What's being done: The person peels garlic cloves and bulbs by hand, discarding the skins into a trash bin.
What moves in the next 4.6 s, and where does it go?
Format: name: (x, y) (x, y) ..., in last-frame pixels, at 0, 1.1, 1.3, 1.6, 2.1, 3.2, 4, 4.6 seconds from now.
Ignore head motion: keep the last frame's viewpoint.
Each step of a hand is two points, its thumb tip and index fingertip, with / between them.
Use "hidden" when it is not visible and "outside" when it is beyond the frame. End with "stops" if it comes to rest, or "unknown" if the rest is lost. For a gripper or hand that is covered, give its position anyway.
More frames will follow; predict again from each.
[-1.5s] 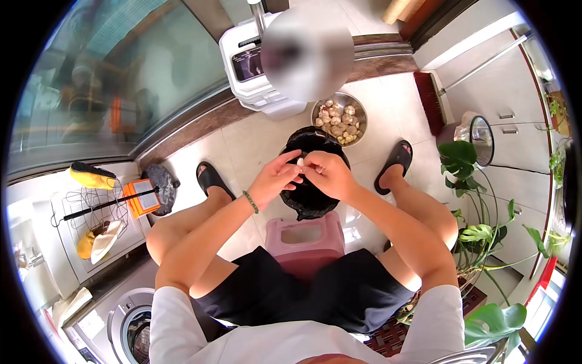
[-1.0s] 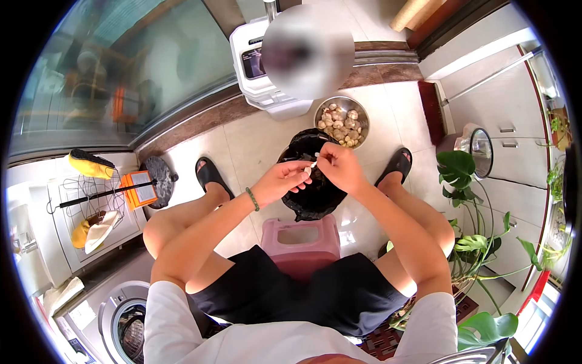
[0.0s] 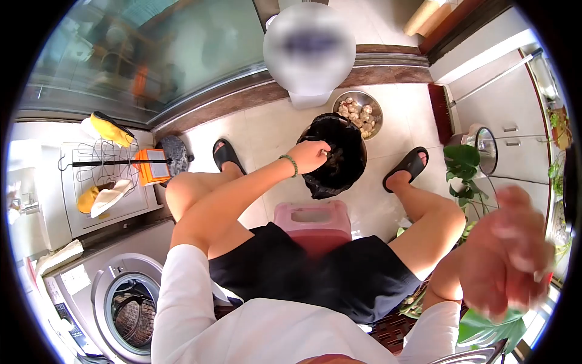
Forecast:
garlic clove: (324, 153) (323, 144) (321, 141) (322, 137) (328, 139) (325, 131) (324, 138) (323, 126)
left hand: (322, 156)/(326, 150) (323, 150)/(327, 143) (319, 143)/(325, 137) (321, 142)/(326, 134) (327, 143)/(334, 137) (325, 133)/(329, 133) (325, 141)/(329, 140) (319, 129)/(324, 126)

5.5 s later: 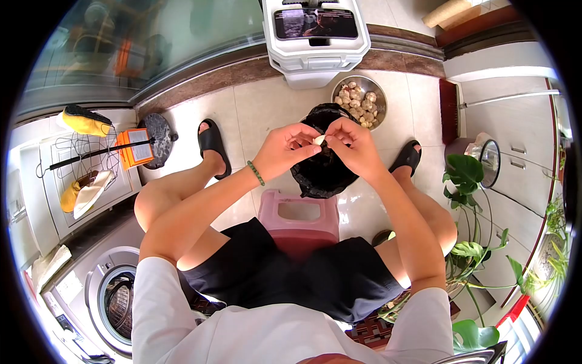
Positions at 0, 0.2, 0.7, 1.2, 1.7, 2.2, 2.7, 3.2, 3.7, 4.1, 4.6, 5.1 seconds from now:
garlic clove: (319, 140) (317, 142) (319, 144) (321, 151) (328, 143) (328, 143) (327, 146) (330, 134) (329, 135) (331, 135) (328, 126) (326, 133)
left hand: (318, 151)/(320, 138) (319, 150)/(321, 138) (321, 152)/(319, 143) (325, 161)/(314, 148) (326, 153)/(328, 138) (322, 155)/(333, 139) (324, 156)/(331, 141) (329, 144)/(335, 128) (326, 146)/(333, 130) (325, 144)/(332, 129) (324, 127)/(331, 116) (323, 133)/(326, 126)
right hand: (329, 139)/(330, 135) (331, 141)/(332, 135) (329, 150)/(330, 147) (337, 157)/(335, 152) (339, 145)/(344, 129) (335, 146)/(339, 128) (332, 149)/(330, 133) (338, 137)/(347, 121) (338, 139)/(346, 124) (344, 144)/(347, 127) (342, 150)/(340, 145) (334, 149)/(334, 143)

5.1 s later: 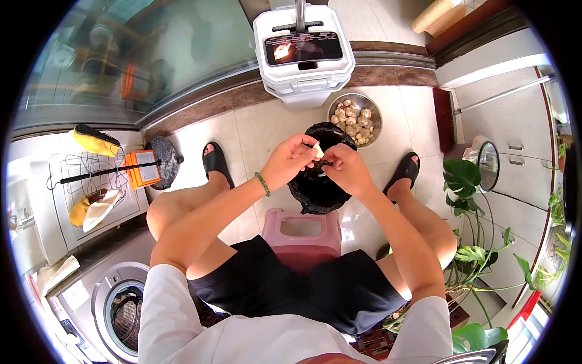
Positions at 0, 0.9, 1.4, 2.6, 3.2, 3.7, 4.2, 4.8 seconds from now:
garlic clove: (317, 151) (319, 156) (321, 157) (320, 156) (318, 144) (311, 137) (314, 142) (312, 143)
left hand: (314, 151)/(318, 145) (316, 162)/(323, 150) (317, 161)/(324, 149) (318, 158)/(322, 155) (314, 144)/(319, 146) (308, 139)/(317, 131) (311, 146)/(320, 136) (313, 151)/(318, 139)
right hand: (326, 166)/(326, 160) (324, 166)/(327, 168) (331, 157)/(331, 160) (329, 156)/(330, 158) (338, 144)/(333, 147) (329, 160)/(327, 159) (328, 165)/(327, 162) (332, 168)/(327, 163)

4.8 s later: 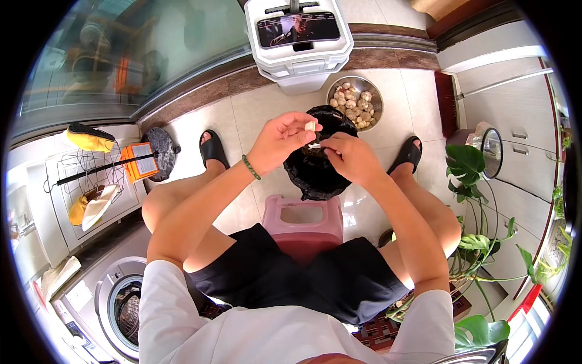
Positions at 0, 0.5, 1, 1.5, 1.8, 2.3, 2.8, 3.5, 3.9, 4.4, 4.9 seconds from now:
garlic clove: (310, 126) (310, 138) (318, 135) (318, 138) (318, 136) (321, 140) (317, 135) (315, 129) (313, 119) (313, 128) (312, 130)
left hand: (311, 135)/(317, 122) (316, 148)/(312, 134) (312, 139)/(319, 130) (311, 137)/(319, 133) (310, 135)/(317, 129) (317, 138)/(325, 136) (312, 133)/(321, 128) (311, 125)/(321, 122) (309, 123)/(315, 109) (313, 138)/(312, 121) (313, 140)/(313, 120)
right hand: (333, 152)/(327, 147) (324, 144)/(326, 128) (328, 139)/(327, 124) (328, 142)/(323, 125) (329, 139)/(329, 118) (331, 143)/(331, 131) (324, 146)/(328, 132) (327, 147)/(330, 133) (333, 151)/(332, 135) (337, 151)/(333, 142) (333, 156)/(335, 154)

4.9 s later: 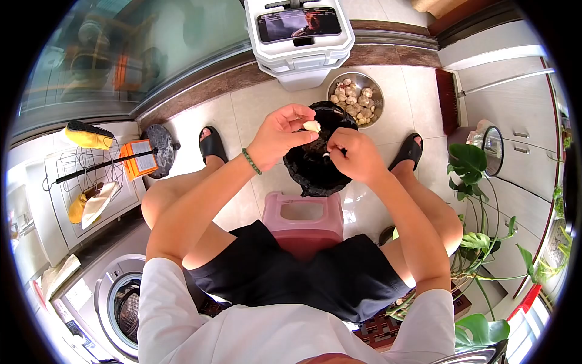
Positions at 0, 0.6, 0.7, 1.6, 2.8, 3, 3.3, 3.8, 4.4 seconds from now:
garlic clove: (312, 126) (318, 130) (317, 129) (321, 133) (314, 125) (312, 124) (310, 123) (315, 131) (317, 129)
left hand: (313, 136)/(313, 116) (315, 139)/(320, 124) (314, 137)/(320, 121) (317, 140)/(323, 128) (310, 127)/(320, 115) (308, 123)/(317, 114) (304, 123)/(311, 116) (314, 136)/(317, 125) (315, 131)/(320, 121)
right hand: (334, 152)/(335, 150) (327, 142)/(330, 137) (326, 139)/(330, 135) (326, 141)/(333, 140) (331, 136)/(332, 134) (329, 143)/(327, 142) (328, 142)/(326, 139) (327, 139)/(329, 136) (331, 133)/(332, 126)

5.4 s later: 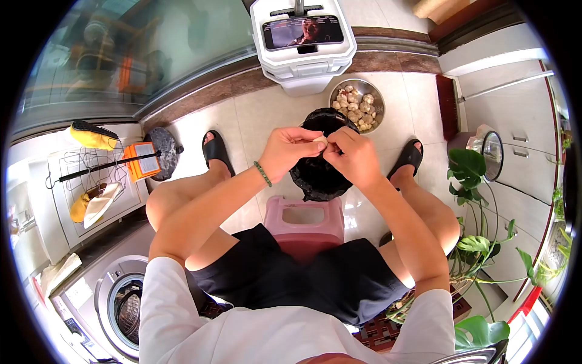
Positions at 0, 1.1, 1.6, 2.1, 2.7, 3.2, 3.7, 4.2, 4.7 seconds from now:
garlic clove: (320, 141) (321, 137) (320, 143) (322, 155) (320, 146) (315, 133) (314, 132) (315, 136) (317, 141)
left hand: (319, 145)/(322, 136) (318, 140)/(321, 131) (318, 142)/(326, 137) (321, 155)/(329, 154) (319, 146)/(328, 140) (311, 130)/(324, 125) (311, 130)/(321, 127) (315, 135)/(319, 131) (317, 140)/(320, 137)
right hand: (329, 145)/(334, 145) (329, 146)/(332, 147) (327, 152)/(330, 152) (334, 162)/(337, 159) (341, 151)/(346, 151) (332, 144)/(338, 144) (328, 144)/(333, 143) stops

